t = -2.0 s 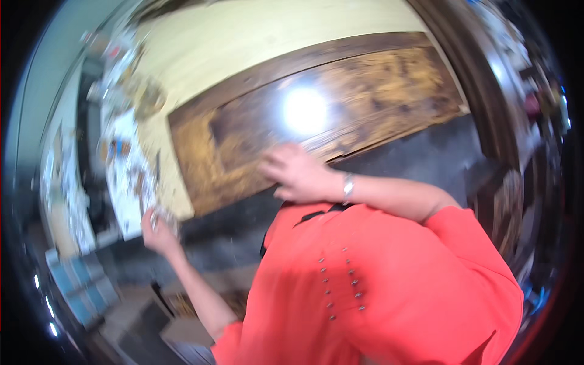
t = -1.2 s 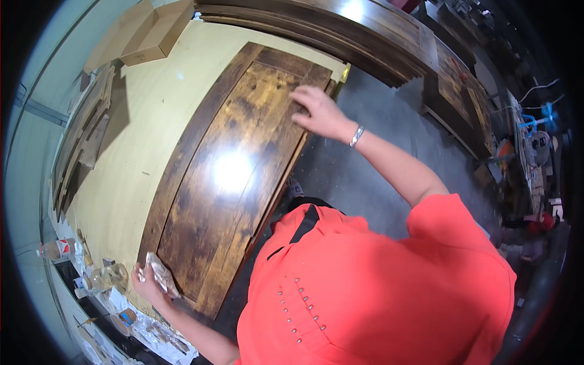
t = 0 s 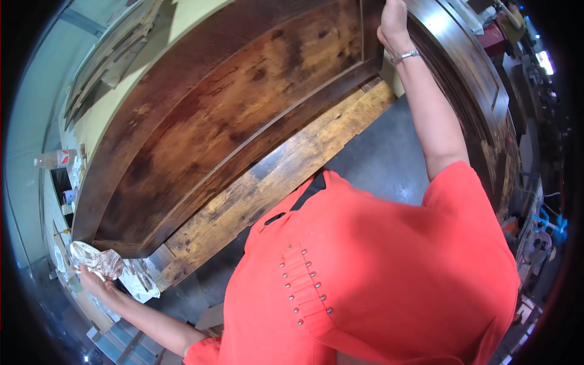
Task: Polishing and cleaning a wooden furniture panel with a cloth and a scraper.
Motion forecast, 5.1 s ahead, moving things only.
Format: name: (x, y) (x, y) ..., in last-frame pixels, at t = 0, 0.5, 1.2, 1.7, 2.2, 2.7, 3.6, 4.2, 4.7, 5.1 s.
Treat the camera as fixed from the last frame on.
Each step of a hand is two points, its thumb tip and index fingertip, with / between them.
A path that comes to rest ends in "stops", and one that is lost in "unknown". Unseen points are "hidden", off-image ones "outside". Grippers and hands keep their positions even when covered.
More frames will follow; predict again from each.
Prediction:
dark wood-grain framed panel: (224, 114) (197, 141) (230, 120) (225, 119) (213, 128) (223, 120) (227, 130) (236, 131) (234, 128) (235, 126)
stained white cloth: (99, 261) (103, 259) (172, 236) (158, 251) (206, 227) stops
thin metal scraper blade: hidden hidden hidden hidden hidden (143, 245) (125, 230) (123, 220) stops
left hand: (81, 261)/(85, 256) (82, 259)/(86, 251) (158, 243)/(149, 236) (153, 256)/(145, 249) (142, 253)/(136, 251) (146, 249)/(144, 247) (138, 232)/(131, 230) (136, 224)/(129, 222) stops
right hand: outside outside outside outside outside outside outside outside/(436, 2) outside/(432, 5) outside/(432, 4)

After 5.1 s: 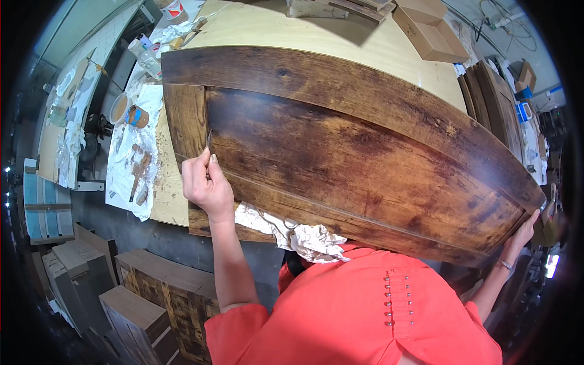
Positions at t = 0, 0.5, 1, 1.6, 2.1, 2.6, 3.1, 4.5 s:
dark wood-grain framed panel: (338, 153) (337, 153) (338, 152) (343, 153) (340, 149) (371, 172) (408, 205) (361, 196)
stained white cloth: (296, 235) (296, 235) (296, 235) (296, 235) (193, 191) (142, 177) (136, 172) (223, 181)
left hand: (209, 159)/(208, 150) (209, 161)/(206, 153) (214, 161)/(210, 153) (249, 224)/(245, 210) (165, 189)/(148, 176) (105, 140)/(113, 133) (85, 145)/(95, 139) (235, 189)/(229, 162)
right hand: (536, 211)/(527, 206) (537, 211)/(527, 206) (536, 210)/(527, 206) (533, 209)/(525, 206) (535, 204)/(529, 196) (535, 201)/(529, 185) (528, 218)/(516, 211) (473, 210)/(470, 194)

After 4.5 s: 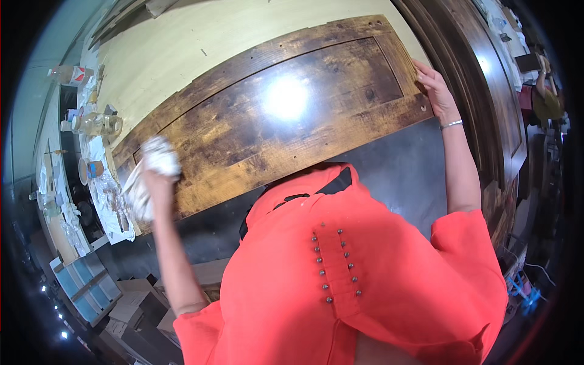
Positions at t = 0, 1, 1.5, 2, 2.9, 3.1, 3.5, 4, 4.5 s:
dark wood-grain framed panel: (278, 119) (283, 117) (296, 99) (285, 110) (267, 122) (253, 125) (264, 119) (270, 104) (270, 106)
stained white cloth: (151, 175) (326, 80) (219, 120) (247, 109) (129, 213) (134, 188) (127, 206) (141, 203) (266, 170)
left hand: (161, 176)/(147, 159) (337, 87)/(341, 55) (215, 114)/(224, 93) (251, 117)/(252, 93) (124, 216)/(120, 213) (129, 197)/(123, 196) (115, 196)/(119, 191) (135, 202)/(126, 197) (260, 183)/(264, 169)
right hand: (417, 74)/(408, 60) (387, 68)/(401, 57) (380, 77)/(401, 59) (399, 67)/(417, 54) (409, 55)/(418, 48) (413, 44)/(417, 48) (427, 38)/(422, 40) (438, 38)/(431, 34) (443, 39)/(434, 34)

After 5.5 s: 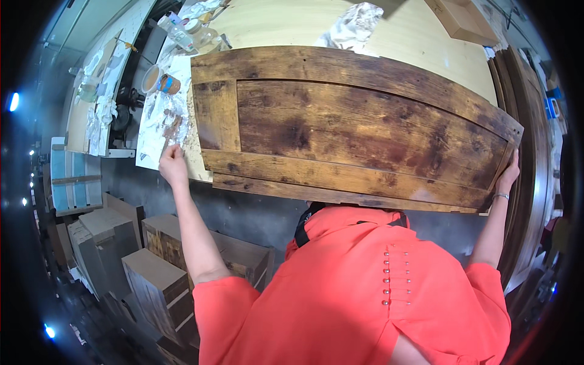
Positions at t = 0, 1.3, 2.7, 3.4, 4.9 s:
dark wood-grain framed panel: (356, 128) (366, 137) (365, 131) (366, 126) (368, 127)
thin metal scraper blade: (167, 141) hidden (318, 152) (325, 160) (320, 158)
left hand: (178, 146)/(176, 144) (207, 182)/(206, 168) (304, 155)/(306, 153) (304, 160)/(317, 155) (298, 162)/(313, 157)
right hand: (516, 150)/(507, 148) (520, 154)/(514, 151) (522, 157)/(519, 152) stops

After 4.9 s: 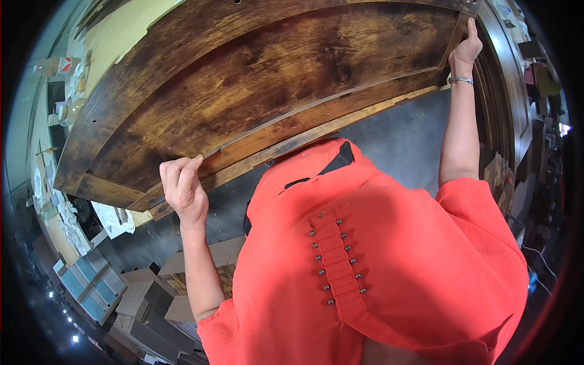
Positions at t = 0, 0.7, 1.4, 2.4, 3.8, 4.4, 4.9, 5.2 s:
left hand: (194, 172)/(200, 159) (196, 168)/(200, 159) (195, 168)/(200, 159) (201, 164)/(207, 153) (207, 166)/(212, 151) (212, 161)/(214, 151) (205, 164)/(211, 152) (205, 164)/(211, 152)

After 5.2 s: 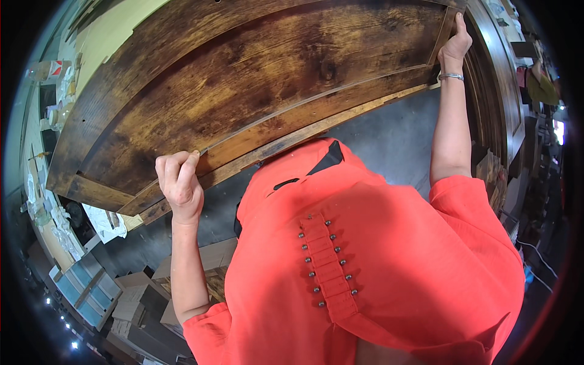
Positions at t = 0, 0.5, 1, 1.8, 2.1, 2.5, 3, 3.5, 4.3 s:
right hand: (459, 16)/(452, 9) (456, 14)/(451, 9) (453, 14)/(448, 9) (457, 14)/(452, 9) (457, 13)/(452, 8) (455, 14)/(450, 8) (451, 13)/(447, 9) stops

